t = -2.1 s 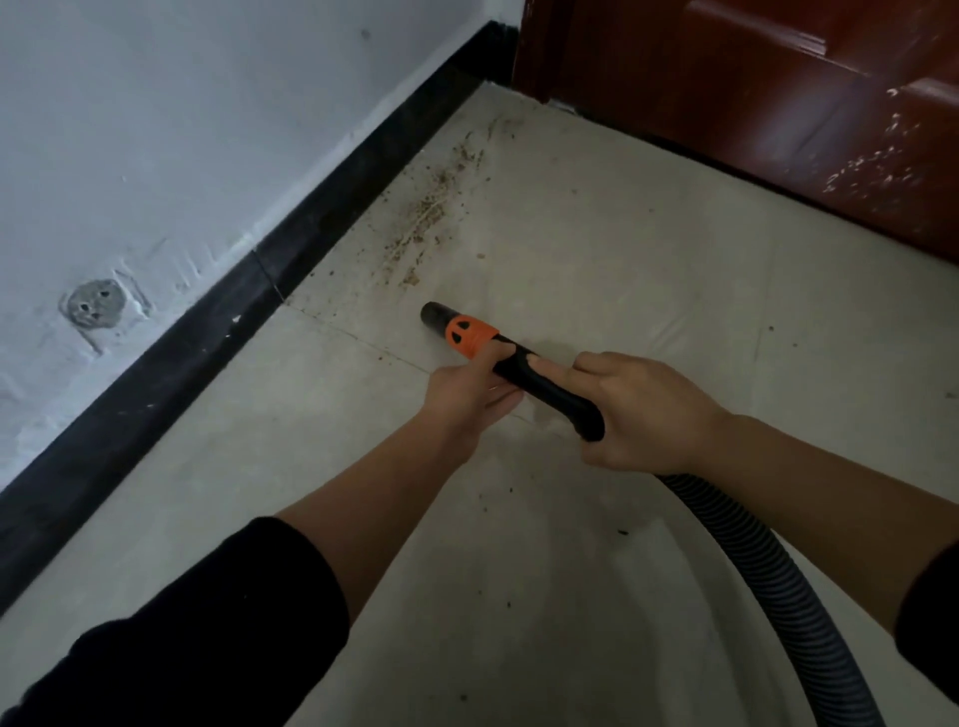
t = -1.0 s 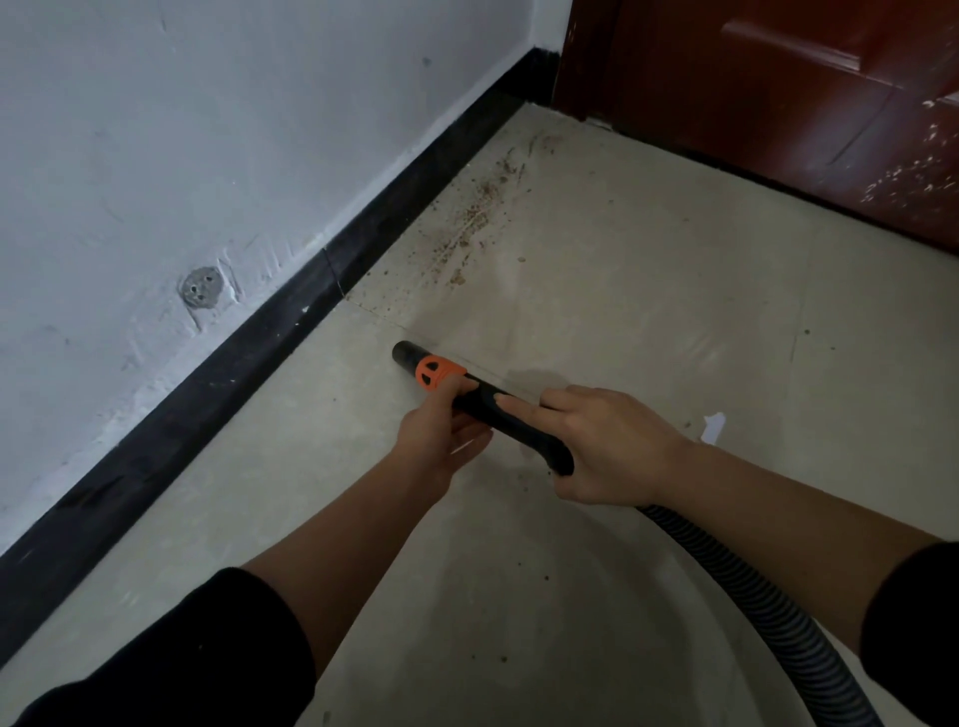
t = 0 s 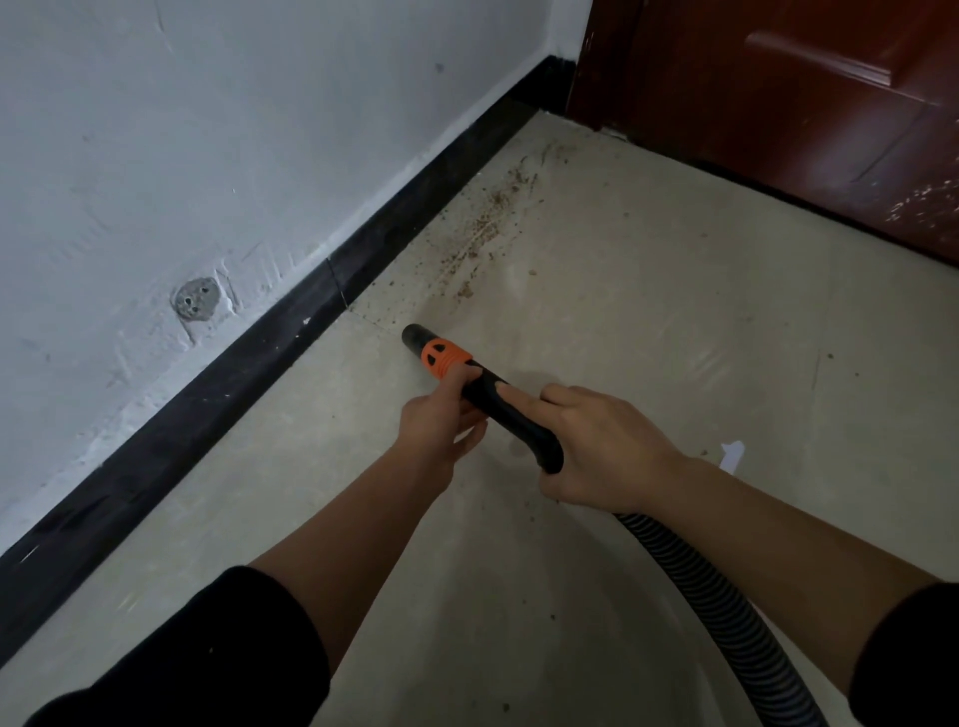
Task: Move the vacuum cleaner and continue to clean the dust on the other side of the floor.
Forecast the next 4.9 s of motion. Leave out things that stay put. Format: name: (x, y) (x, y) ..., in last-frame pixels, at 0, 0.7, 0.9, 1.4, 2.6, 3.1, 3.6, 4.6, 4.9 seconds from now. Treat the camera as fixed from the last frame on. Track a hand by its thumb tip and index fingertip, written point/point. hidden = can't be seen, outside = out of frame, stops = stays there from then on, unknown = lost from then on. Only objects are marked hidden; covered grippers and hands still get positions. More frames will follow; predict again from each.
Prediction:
vacuum hose with black and orange nozzle handle: (502, 408) (554, 362) (554, 347) (572, 316) (559, 316) (535, 341) (502, 360) (484, 343) (510, 324)
left hand: (479, 371)/(480, 387) (534, 325)/(533, 345) (536, 311)/(536, 332) (557, 279)/(555, 302) (534, 281)/(538, 304) (509, 305)/(515, 329) (477, 326)/(484, 345) (458, 306)/(463, 329) (487, 292)/(493, 311)
right hand: (533, 463)/(495, 363) (577, 415)/(550, 310) (575, 400)/(550, 298) (589, 367)/(570, 271) (583, 365)/(546, 274) (569, 390)/(516, 293) (538, 411)/(480, 314) (512, 394)/(460, 293) (534, 376)/(486, 277)

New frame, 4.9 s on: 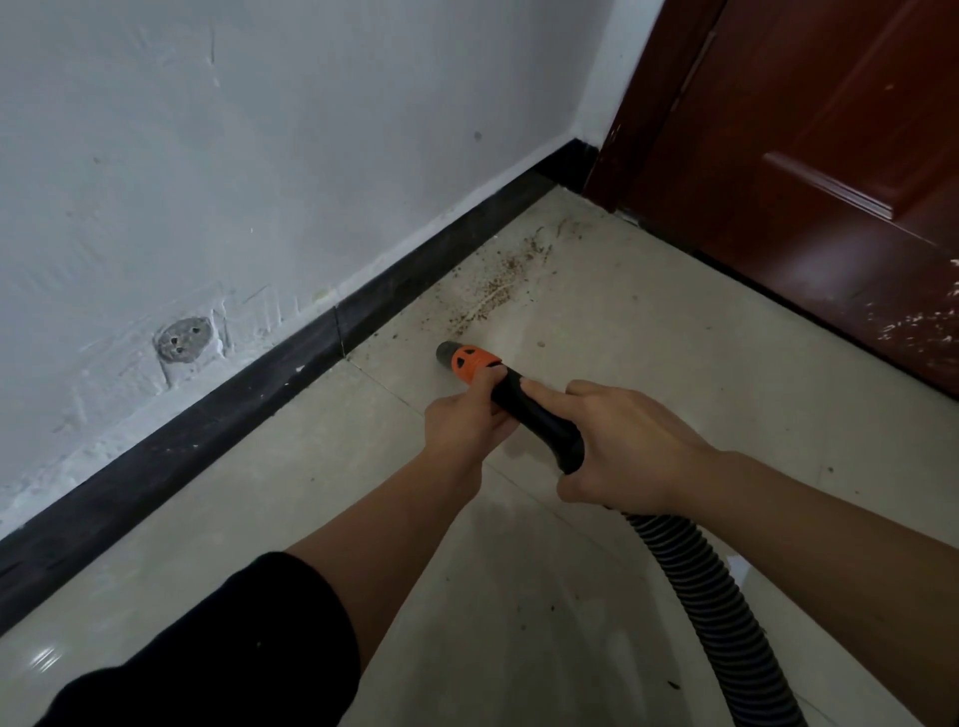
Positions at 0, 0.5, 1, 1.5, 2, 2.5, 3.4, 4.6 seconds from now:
vacuum hose with black and orange nozzle handle: (529, 409) (541, 377) (523, 372) (474, 405) (431, 417) (444, 398) (442, 512) (476, 380)
left hand: (506, 370)/(509, 391) (519, 340)/(521, 359) (500, 336)/(503, 358) (449, 368)/(456, 386) (402, 380)/(414, 398) (419, 357)/(430, 379) (410, 473)/(424, 487) (456, 336)/(455, 356)
right hand: (552, 473)/(511, 358) (558, 433)/(525, 326) (540, 430)/(503, 325) (504, 461)/(452, 352) (462, 471)/(406, 363) (468, 454)/(425, 343) (491, 568)/(414, 461) (492, 423)/(470, 324)

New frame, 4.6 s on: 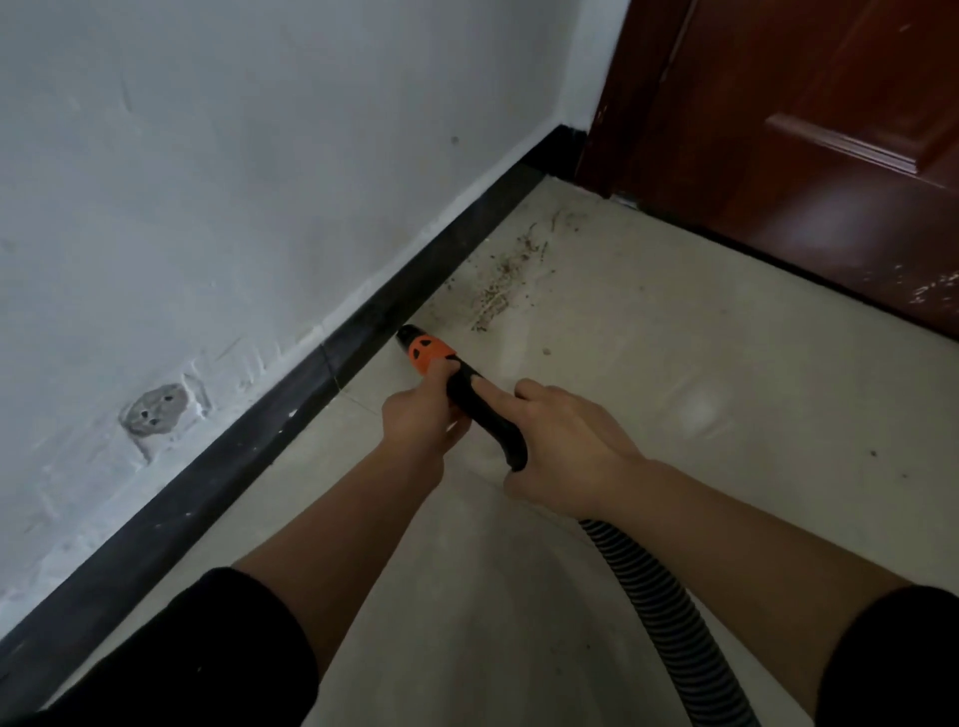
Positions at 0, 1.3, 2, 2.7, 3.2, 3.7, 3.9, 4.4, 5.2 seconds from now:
vacuum hose with black and orange nozzle handle: (479, 409) (561, 372) (611, 334) (625, 291) (631, 283) (616, 313) (604, 327) (592, 344) (541, 342)
left hand: (453, 362)/(455, 382) (538, 335)/(539, 359) (580, 306)/(581, 330) (602, 262)/(592, 287) (605, 259)/(603, 276) (587, 289)/(591, 302) (576, 302)/(578, 317) (561, 319)/(566, 331) (513, 314)/(518, 328)
right hand: (501, 458)/(466, 352) (584, 422)/(551, 311) (646, 377)/(603, 282) (653, 331)/(614, 246) (662, 318)/(617, 235) (652, 348)/(603, 265) (640, 362)/(594, 277) (631, 379)/(580, 293) (578, 376)/(529, 291)

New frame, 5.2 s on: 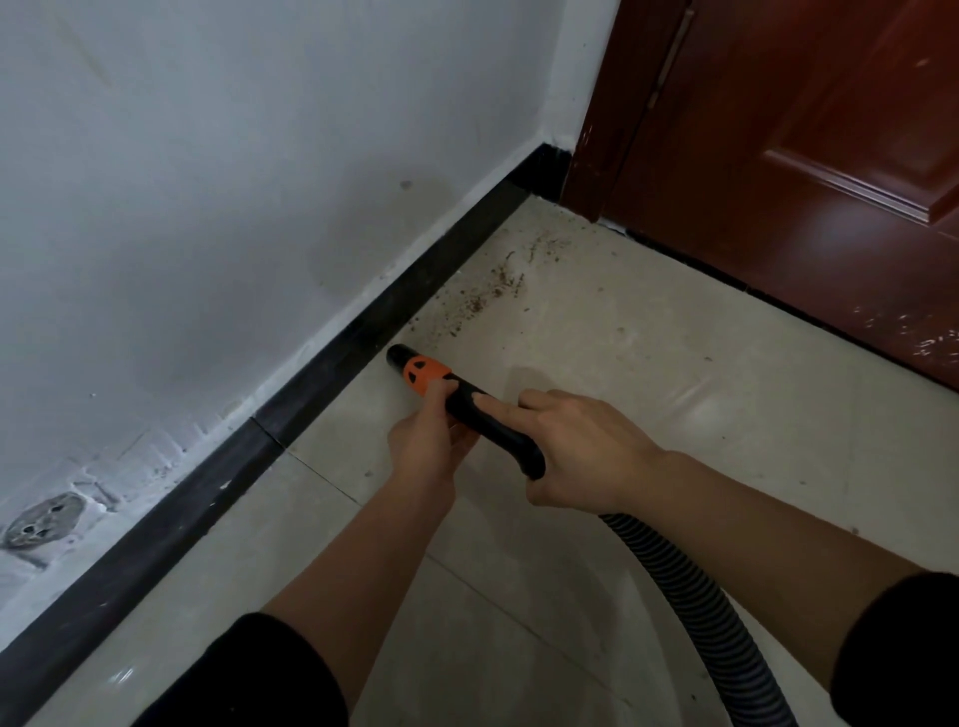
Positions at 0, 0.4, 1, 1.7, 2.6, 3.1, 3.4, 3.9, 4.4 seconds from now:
vacuum hose with black and orange nozzle handle: (484, 423) (490, 400) (529, 411) (551, 370) (521, 340) (508, 330) (522, 330) (567, 332) (574, 320)
left hand: (458, 385)/(465, 398) (463, 363)/(469, 376) (503, 374)/(507, 388) (529, 336)/(532, 349) (498, 308)/(502, 324) (487, 295)/(491, 311) (503, 296)/(506, 310) (546, 300)/(548, 314) (555, 288)/(557, 304)
right hand: (518, 468)/(468, 373) (515, 450)/(474, 347) (557, 466)/(515, 358) (573, 429)/(535, 320) (534, 395)/(498, 297) (516, 384)/(489, 286) (529, 385)/(500, 289) (572, 388)/(546, 294) (572, 374)/(554, 279)

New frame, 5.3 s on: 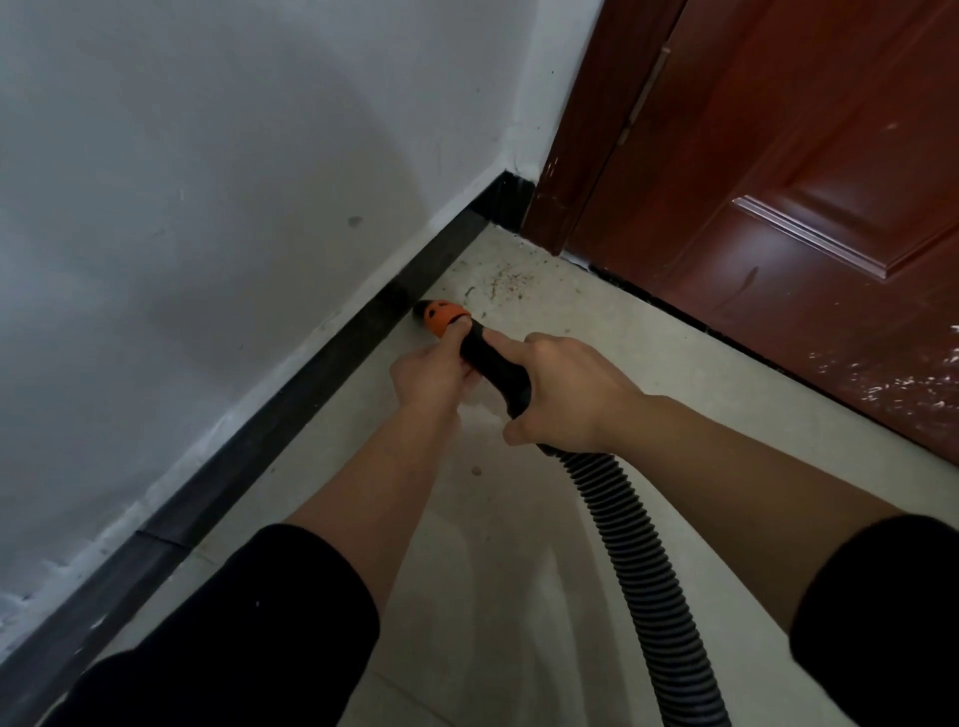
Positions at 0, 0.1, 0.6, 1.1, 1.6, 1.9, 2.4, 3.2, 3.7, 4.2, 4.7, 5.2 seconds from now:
vacuum hose with black and orange nozzle handle: (494, 364) (491, 366) (566, 436) (616, 513) (635, 576) (658, 563) (588, 566) (468, 587) (424, 590) (582, 504) (609, 407) (579, 364)
left hand: (470, 326)/(473, 339) (466, 325)/(469, 340) (538, 392)/(544, 406) (581, 464)/(587, 476) (593, 522)/(604, 535) (624, 511)/(636, 527) (544, 509)/(556, 528) (421, 525)/(438, 550) (375, 536)/(393, 566) (548, 452)/(556, 486) (586, 363)/(573, 385) (554, 325)/(556, 346)
right hand: (497, 425)/(473, 316) (495, 427)/(470, 316) (580, 509)/(548, 386) (654, 589)/(596, 457) (689, 652)/(617, 515) (705, 641)/(641, 505) (640, 643)/(571, 510) (522, 657)/(438, 532) (478, 654)/(395, 532) (621, 569)/(576, 448) (632, 464)/(616, 354) (597, 420)/(577, 313)

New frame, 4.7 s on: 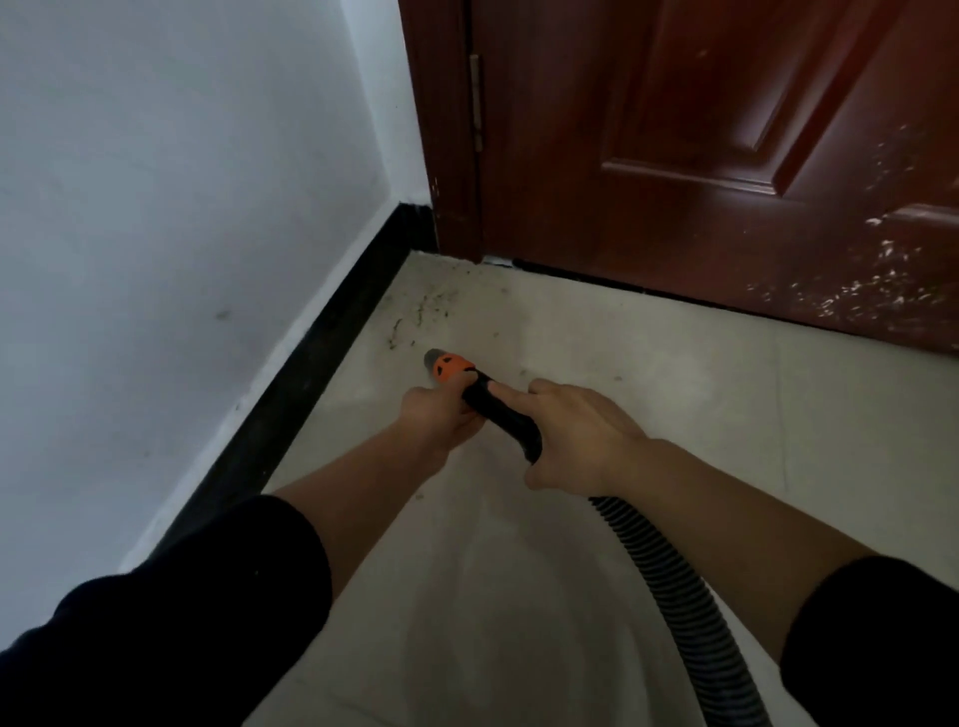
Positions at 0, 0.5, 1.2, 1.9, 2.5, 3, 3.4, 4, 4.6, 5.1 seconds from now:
vacuum hose with black and orange nozzle handle: (499, 411) (465, 377) (423, 362) (426, 334) (469, 363) (503, 359) (507, 336) (515, 318) (505, 295) (490, 282)
left hand: (474, 373)/(474, 395) (441, 346)/(446, 364) (401, 331)/(406, 348) (404, 305)/(411, 319) (446, 330)/(452, 342) (481, 330)/(487, 346) (486, 309)/(491, 321) (496, 294)/(501, 304) (489, 269)/(490, 282) (473, 258)/(474, 269)
right hand: (521, 461)/(481, 362) (486, 427)/(444, 333) (436, 411)/(402, 319) (436, 382)/(403, 295) (484, 413)/(447, 320) (519, 415)/(478, 318) (522, 386)/(485, 296) (522, 368)/(492, 279) (506, 340)/(484, 262) (498, 322)/(468, 246)

